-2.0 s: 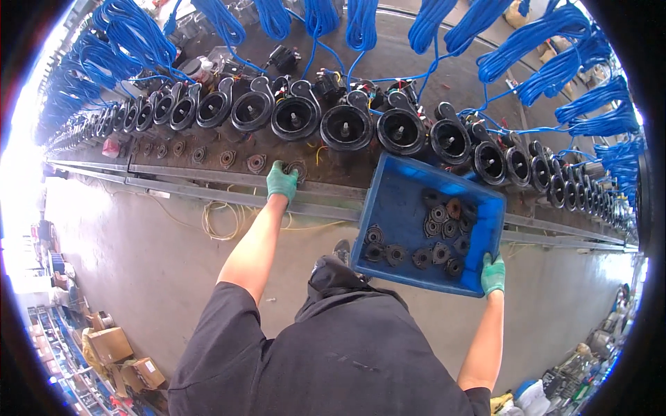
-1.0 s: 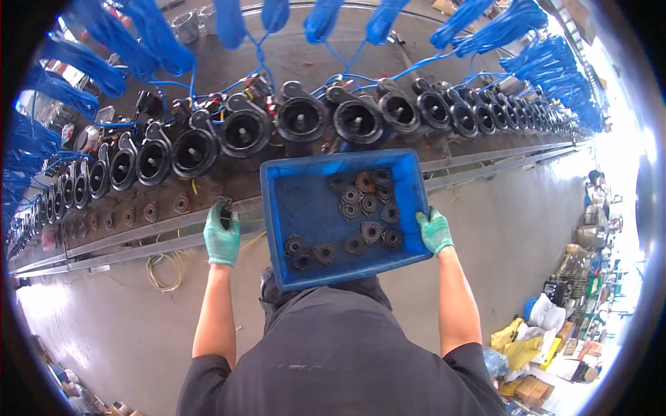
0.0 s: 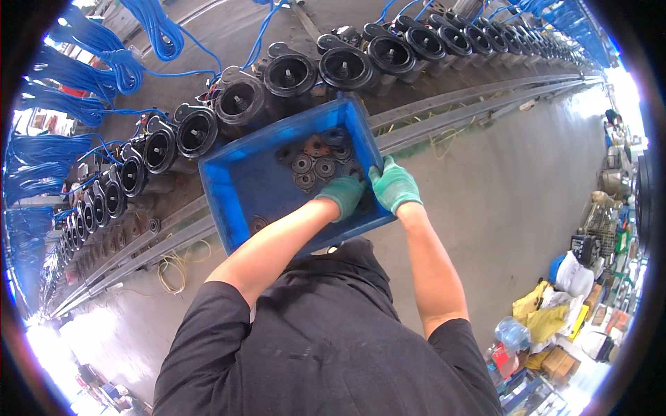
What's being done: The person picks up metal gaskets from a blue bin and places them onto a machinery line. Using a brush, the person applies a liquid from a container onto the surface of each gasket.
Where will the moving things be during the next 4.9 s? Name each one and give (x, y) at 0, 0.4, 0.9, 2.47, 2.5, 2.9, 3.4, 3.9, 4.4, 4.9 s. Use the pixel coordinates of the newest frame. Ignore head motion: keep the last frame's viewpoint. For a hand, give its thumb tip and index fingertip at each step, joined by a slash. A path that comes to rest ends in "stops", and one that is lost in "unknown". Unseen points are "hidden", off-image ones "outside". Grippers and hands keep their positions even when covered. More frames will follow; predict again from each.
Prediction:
blue plastic bin: (297, 182) (296, 184) (313, 184) (356, 161) (359, 160) (376, 159) (366, 154) (368, 147) (366, 147) (370, 155)
metal gasket: hidden hidden (191, 222) (174, 201) stops
rusty metal gasket: hidden hidden (202, 229) (200, 189) stops
metal gasket: hidden hidden hidden hidden hidden hidden hidden hidden (388, 175) (369, 157)
left hand: (357, 196)/(366, 186) (349, 203)/(351, 185) (190, 212)/(193, 213) (295, 200)/(271, 171) (298, 197)/(276, 167) (318, 193)/(296, 162) (333, 180)/(333, 174) (349, 194)/(350, 181) (389, 190)/(381, 167) (367, 171)/(361, 159)
right hand: (374, 168)/(387, 164) (374, 166)/(388, 159) (387, 163)/(395, 158) (433, 142)/(441, 137) (437, 140)/(445, 135) (441, 117)/(454, 108) (428, 112)/(436, 107) (425, 110)/(431, 106) (426, 110)/(433, 106) (432, 111)/(439, 103)

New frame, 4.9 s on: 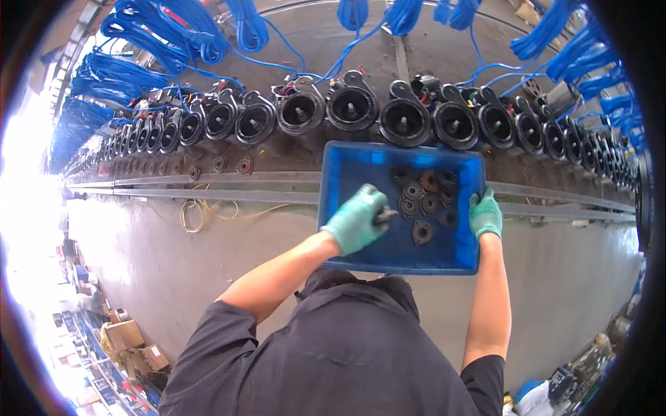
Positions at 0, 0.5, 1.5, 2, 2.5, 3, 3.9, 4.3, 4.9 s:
blue plastic bin: (402, 208) (405, 211) (399, 213) (440, 213) (442, 208) (442, 208) (449, 213) (461, 222) (478, 222)
metal gasket: (385, 215) (263, 159) (275, 168) stops
metal gasket: (383, 217) (271, 171) (309, 172) (316, 167) stops
metal gasket: hidden (349, 231) (349, 231) (366, 226) (383, 222) (400, 217) (369, 185) (352, 168) (353, 172)
metal gasket: hidden (364, 248) (364, 248) (364, 248) hidden hidden (358, 191) (354, 181) (380, 174)
left hand: (383, 225)/(382, 213) (277, 178)/(276, 169) (312, 178)/(310, 164) (399, 236)/(409, 228) (391, 244)/(396, 233) (398, 219)/(408, 213) (373, 187)/(370, 173) (351, 168)/(347, 157) (386, 178)/(381, 169)
right hand: (477, 194)/(489, 189) (478, 196)/(493, 189) (476, 190)/(488, 187) (511, 200)/(520, 196) (508, 198)/(515, 195) (508, 198)/(515, 195) (516, 201)/(526, 196) (524, 205)/(536, 199) (538, 212)/(549, 208)

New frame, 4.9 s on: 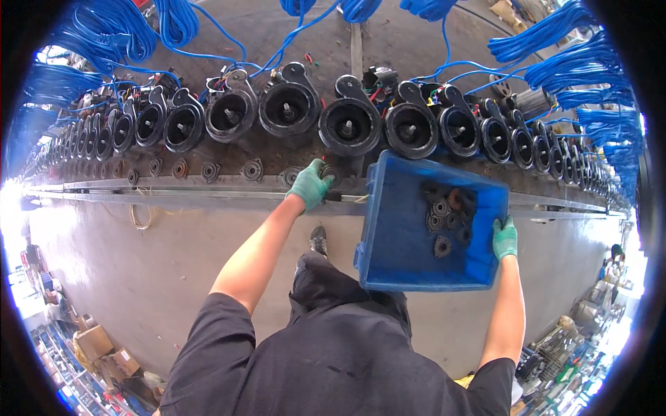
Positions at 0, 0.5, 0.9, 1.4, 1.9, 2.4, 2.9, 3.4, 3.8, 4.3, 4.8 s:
blue plastic bin: (432, 223) (459, 223) (471, 218) (475, 218) (475, 217) (463, 217) (467, 218) (472, 225) (485, 225) (502, 223) (515, 221)
metal gasket: hidden hidden hidden hidden (468, 226) (486, 224) (365, 173) (385, 174) stops
metal gasket: hidden hidden hidden hidden hidden (472, 224) (359, 176) (405, 173) (429, 178) stops
left hand: (332, 178)/(327, 167) (430, 200)/(429, 191) (473, 222)/(482, 196) (454, 223)/(464, 202) (456, 224)/(462, 213) (473, 233)/(476, 208) (373, 173)/(352, 156) (416, 184)/(402, 162) (438, 181)/(433, 166) (514, 216)/(516, 203) (510, 213)/(516, 197)
right hand: (497, 218)/(509, 213) (518, 215)/(523, 213) (517, 213)/(519, 213) (516, 213)/(517, 211) (518, 211)/(519, 209) (516, 211)/(518, 206) (524, 213)/(530, 209) (527, 217)/(531, 214) (535, 216)/(539, 214) (541, 211)/(542, 208) (543, 210)/(541, 208)

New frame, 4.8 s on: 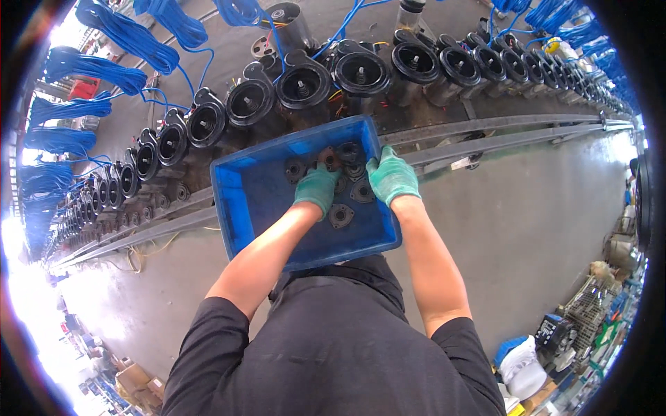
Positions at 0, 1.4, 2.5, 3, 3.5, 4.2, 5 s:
blue plastic bin: (305, 196) (318, 200) (352, 199) (373, 192) (385, 181) (401, 173) (435, 168)
metal gasket: hidden (256, 181) (208, 183) stops
metal gasket: hidden (264, 179) (247, 172) (243, 165) (239, 169) stops
metal gasket: hidden hidden hidden hidden hidden (445, 130) (274, 151)
left hand: (327, 183)/(335, 157) (269, 189)/(253, 170) (250, 180)/(236, 161) (243, 169)/(222, 151) (415, 166)/(417, 143) (432, 134)/(431, 126) (280, 149)/(272, 155)
right hand: (374, 159)/(388, 155) (388, 159)/(401, 150) (415, 158)/(427, 152) (437, 152)/(449, 144) (452, 145)/(460, 142) (463, 145)/(471, 143) (499, 147)/(503, 143)

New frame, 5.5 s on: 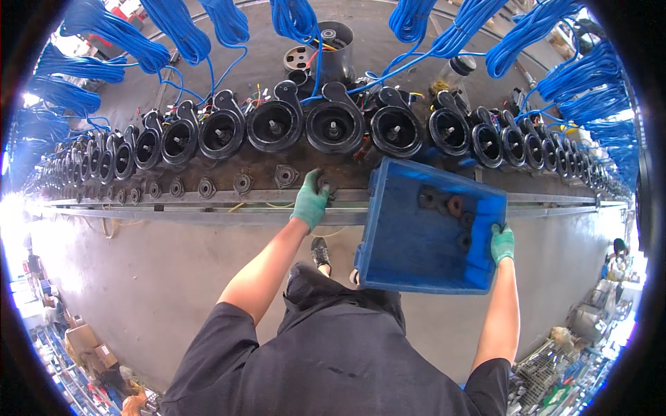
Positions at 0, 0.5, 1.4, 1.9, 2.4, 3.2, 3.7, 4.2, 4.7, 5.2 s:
blue plastic bin: (433, 227) (426, 230) (471, 218) (471, 217) (463, 219) (460, 220) (480, 222) (482, 222) (486, 221) (487, 225)
metal gasket: hidden hidden hidden hidden (504, 216) (365, 181) (372, 180) stops
metal gasket: hidden hidden hidden hidden hidden (344, 185) (381, 179) (417, 179) stops
rusty metal gasket: (455, 205) (455, 205) (455, 205) (455, 205) (455, 205) (455, 205) (455, 205) (455, 205) (491, 195) (495, 197)
left hand: (326, 186)/(322, 171) (330, 200)/(323, 182) (492, 227)/(494, 222) (488, 202)/(486, 196) (490, 212)/(493, 202) (352, 180)/(344, 171) (397, 183)/(386, 173) (437, 187)/(432, 179) (502, 202)/(507, 198) (501, 203)/(504, 197)
right hand: (496, 224)/(501, 221) (493, 215)/(498, 209) (514, 206)/(515, 206) (513, 205)/(515, 205) (511, 206)/(513, 203) (517, 207)/(520, 203) (531, 214)/(533, 211) stops

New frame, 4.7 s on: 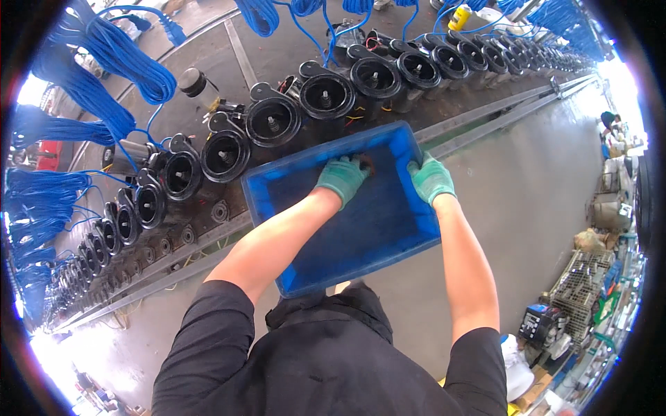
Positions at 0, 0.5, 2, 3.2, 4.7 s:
blue plastic bin: (341, 208) (345, 213) (408, 173) (402, 172) (422, 319)
rusty metal gasket: (364, 164) (366, 162) (262, 201) (275, 195) hidden
metal gasket: hidden hidden (286, 199) (306, 173) hidden
dark metal gasket: (276, 200) (276, 200) (276, 200) (391, 138) (427, 195)
left hand: (357, 174)/(367, 164) (364, 174)/(369, 163) (278, 197)/(267, 190) (385, 138)/(378, 135) (427, 201)/(426, 193)
right hand: (412, 161)/(423, 157) (415, 161)/(424, 158) (470, 141)/(472, 138) (460, 140)/(463, 137) (411, 339)/(405, 338)

